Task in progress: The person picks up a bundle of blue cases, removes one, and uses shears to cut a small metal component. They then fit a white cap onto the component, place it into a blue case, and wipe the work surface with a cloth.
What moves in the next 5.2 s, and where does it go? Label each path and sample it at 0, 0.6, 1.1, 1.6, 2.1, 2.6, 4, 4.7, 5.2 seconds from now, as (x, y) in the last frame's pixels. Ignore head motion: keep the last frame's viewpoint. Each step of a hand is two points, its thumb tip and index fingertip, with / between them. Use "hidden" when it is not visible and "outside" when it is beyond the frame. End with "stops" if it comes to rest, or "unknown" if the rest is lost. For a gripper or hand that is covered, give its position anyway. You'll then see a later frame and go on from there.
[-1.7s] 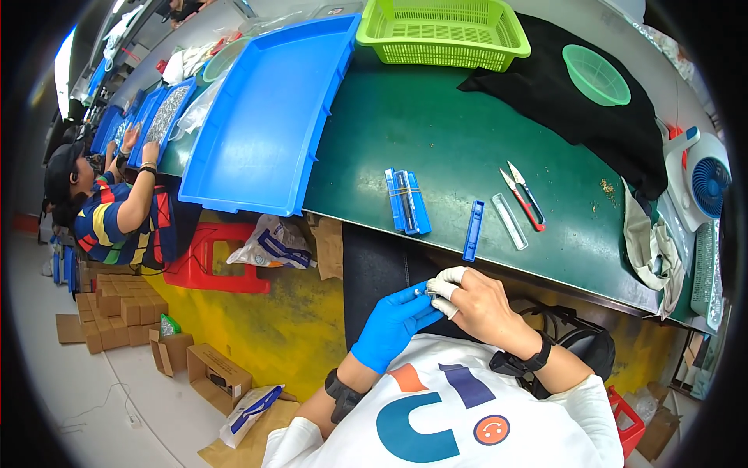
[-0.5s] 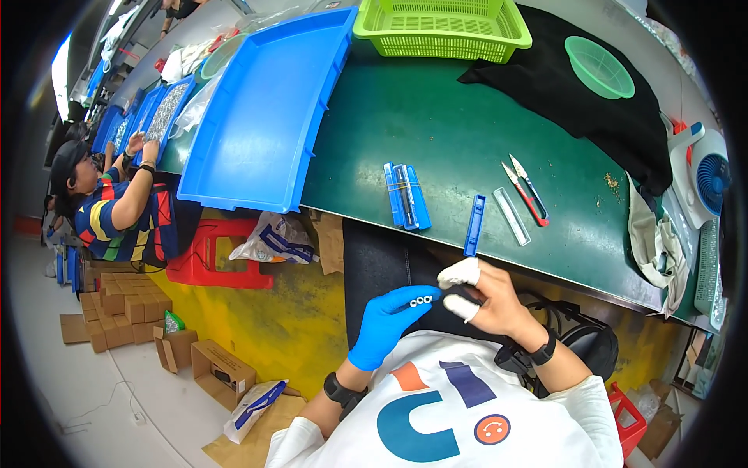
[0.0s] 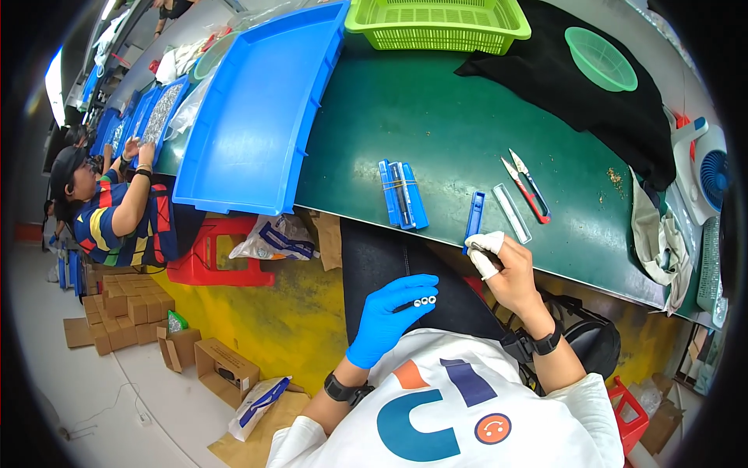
small silver-white caps: (424, 301) (423, 299) (423, 299) (422, 298) (427, 307) (430, 308) (149, 201) hidden hidden
left hand: (430, 304)/(435, 288) (430, 304)/(434, 290) (430, 304)/(434, 290) (429, 303)/(432, 290) (433, 310)/(438, 298) (436, 312)/(442, 297) (153, 197)/(156, 190) (149, 194)/(135, 189) (470, 259)/(467, 237)

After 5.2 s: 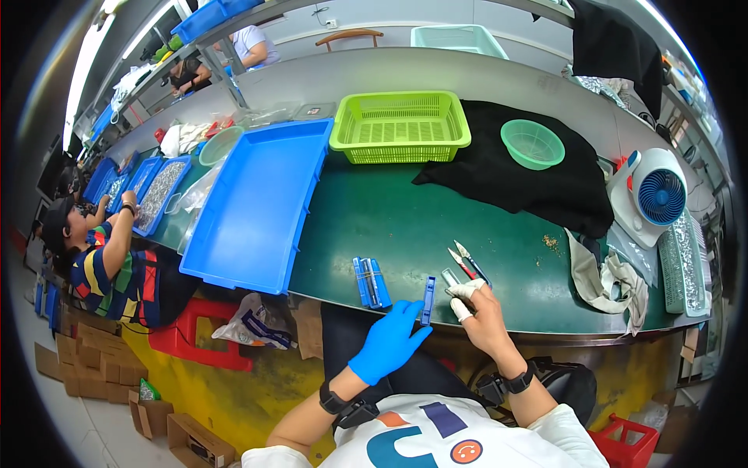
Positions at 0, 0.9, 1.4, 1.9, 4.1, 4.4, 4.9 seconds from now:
thin dark metal rod tool: hidden (430, 303) (424, 309) (424, 310) (424, 312) (412, 316) (407, 321)
narrow blue case base: (428, 301) (428, 303) (422, 312) (422, 312) (421, 313) (411, 317) (407, 322)
left hand: (427, 327)/(424, 311) (426, 324)/(420, 319) (411, 330)/(411, 320) (411, 329)/(412, 321) (409, 322)/(408, 320) (395, 321)/(395, 315) (404, 322)/(404, 318)
right hand: (455, 303)/(452, 292) (440, 292)/(438, 280) (438, 295)/(438, 292) (436, 293)/(438, 290) (438, 300)/(443, 292) (426, 315)/(424, 303) (421, 317)/(422, 309)

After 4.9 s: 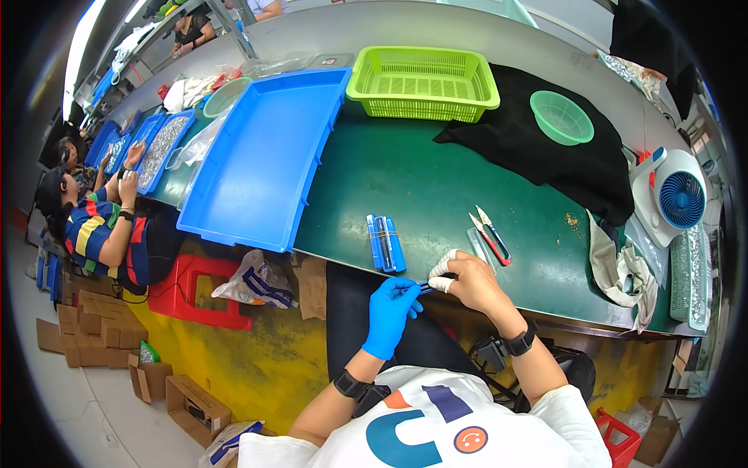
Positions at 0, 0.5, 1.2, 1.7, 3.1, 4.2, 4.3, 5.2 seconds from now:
thin dark metal rod tool: (420, 288) (422, 288) (427, 286) (420, 290) (430, 256) hidden hidden hidden
narrow blue case base: (420, 289) (422, 289) (426, 287) (419, 293) (430, 258) (393, 251) stops
clear plastic case lid: (479, 247) (479, 247) (497, 280) (419, 292) (435, 266) hidden hidden (391, 265)
left hand: (416, 288)/(415, 285) (416, 289)/(415, 285) (400, 290)/(409, 282) (400, 289)/(412, 282) (382, 244)/(380, 232) (381, 229)/(376, 228) (384, 231)/(380, 230) (381, 274)/(356, 245)
right hand: (435, 285)/(436, 276) (441, 285)/(440, 277) (484, 274)/(484, 260) (440, 283)/(433, 276) (449, 275)/(449, 256) (390, 269)/(405, 264) (387, 272)/(400, 260) (410, 236)/(406, 226)

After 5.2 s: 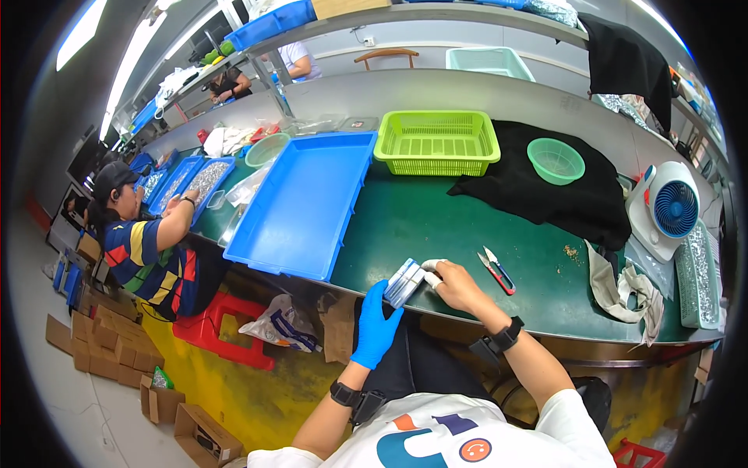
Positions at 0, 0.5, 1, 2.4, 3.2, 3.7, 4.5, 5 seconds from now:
banded bundle of blue cases: (403, 283) (407, 283) (408, 288) (410, 292) (406, 277) (409, 277) (320, 68) (296, 1)
left hand: (402, 306)/(381, 281) (386, 290)/(379, 284) (389, 287)/(386, 287) (396, 305)/(392, 289) (400, 291)/(380, 262) (400, 284)/(378, 256) (264, 375)/(268, 369) (254, 357)/(263, 352)
right hand: (427, 273)/(424, 265) (416, 258)/(419, 257) (421, 268)/(420, 263) (430, 285)/(426, 269) (424, 276)/(423, 256) (413, 291)/(416, 255) (338, 76)/(342, 60) (309, 0)/outside

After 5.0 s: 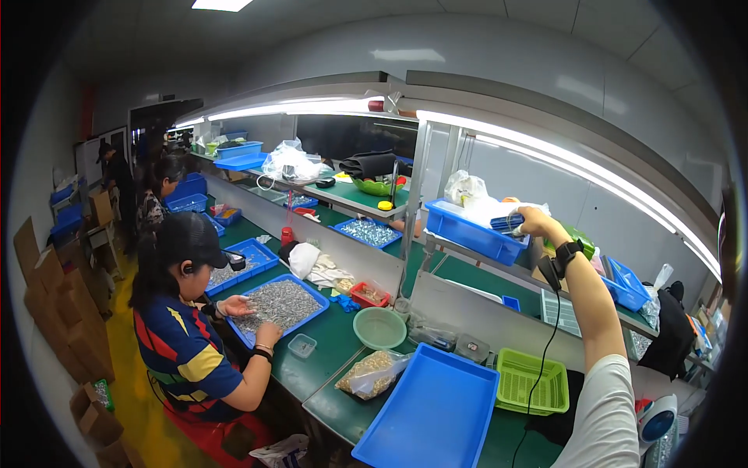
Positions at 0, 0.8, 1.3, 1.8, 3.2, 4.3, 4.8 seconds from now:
large empty blue tray: (432, 413) (432, 414) (434, 414) (382, 465) (482, 459) (388, 453) outside
off-white wiping cloth: outside outside outside outside outside outside (625, 463)
left hand: outside outside/(400, 467) (378, 467)/(376, 458) outside outside outside outside
right hand: (516, 230)/(513, 212) (521, 412)/(517, 396) outside outside outside (637, 460)/(639, 455) (637, 457)/(639, 456)

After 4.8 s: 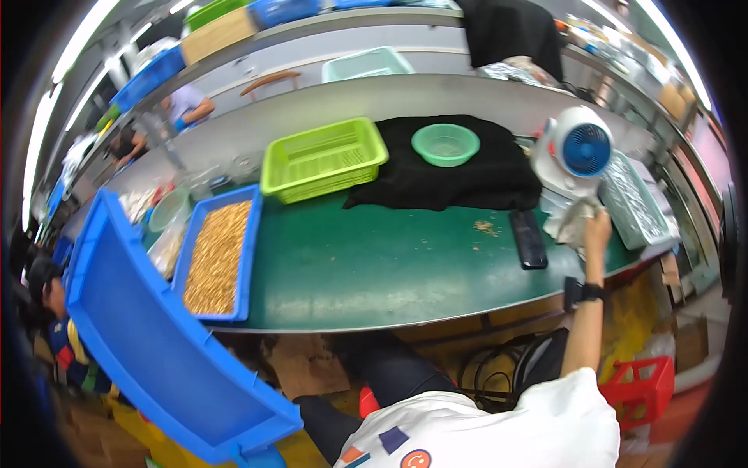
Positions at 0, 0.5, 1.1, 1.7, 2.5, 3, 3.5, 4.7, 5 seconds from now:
large empty blue tray: (164, 345) (141, 376) (157, 391) (169, 366) (162, 373) (167, 405) (169, 405) (185, 357) (206, 342)
off-white wiping cloth: (577, 222) (281, 285) (296, 272) (413, 239) (483, 252) (263, 312) (267, 278) (395, 207) (453, 208)
left hand: (230, 446)/(227, 425) (229, 461)/(222, 441) outside/(230, 459) (241, 460)/(236, 440) (231, 462)/(227, 444) outside/(237, 467) outside/(234, 463) (250, 460)/(254, 444) (256, 448)/(263, 430)
right hand: (590, 210)/(595, 209) (279, 279)/(267, 270) (301, 271)/(300, 264) (425, 240)/(410, 222) (478, 257)/(470, 245) (276, 320)/(269, 315) (267, 285)/(269, 279) (388, 215)/(391, 212) (446, 213)/(448, 209)

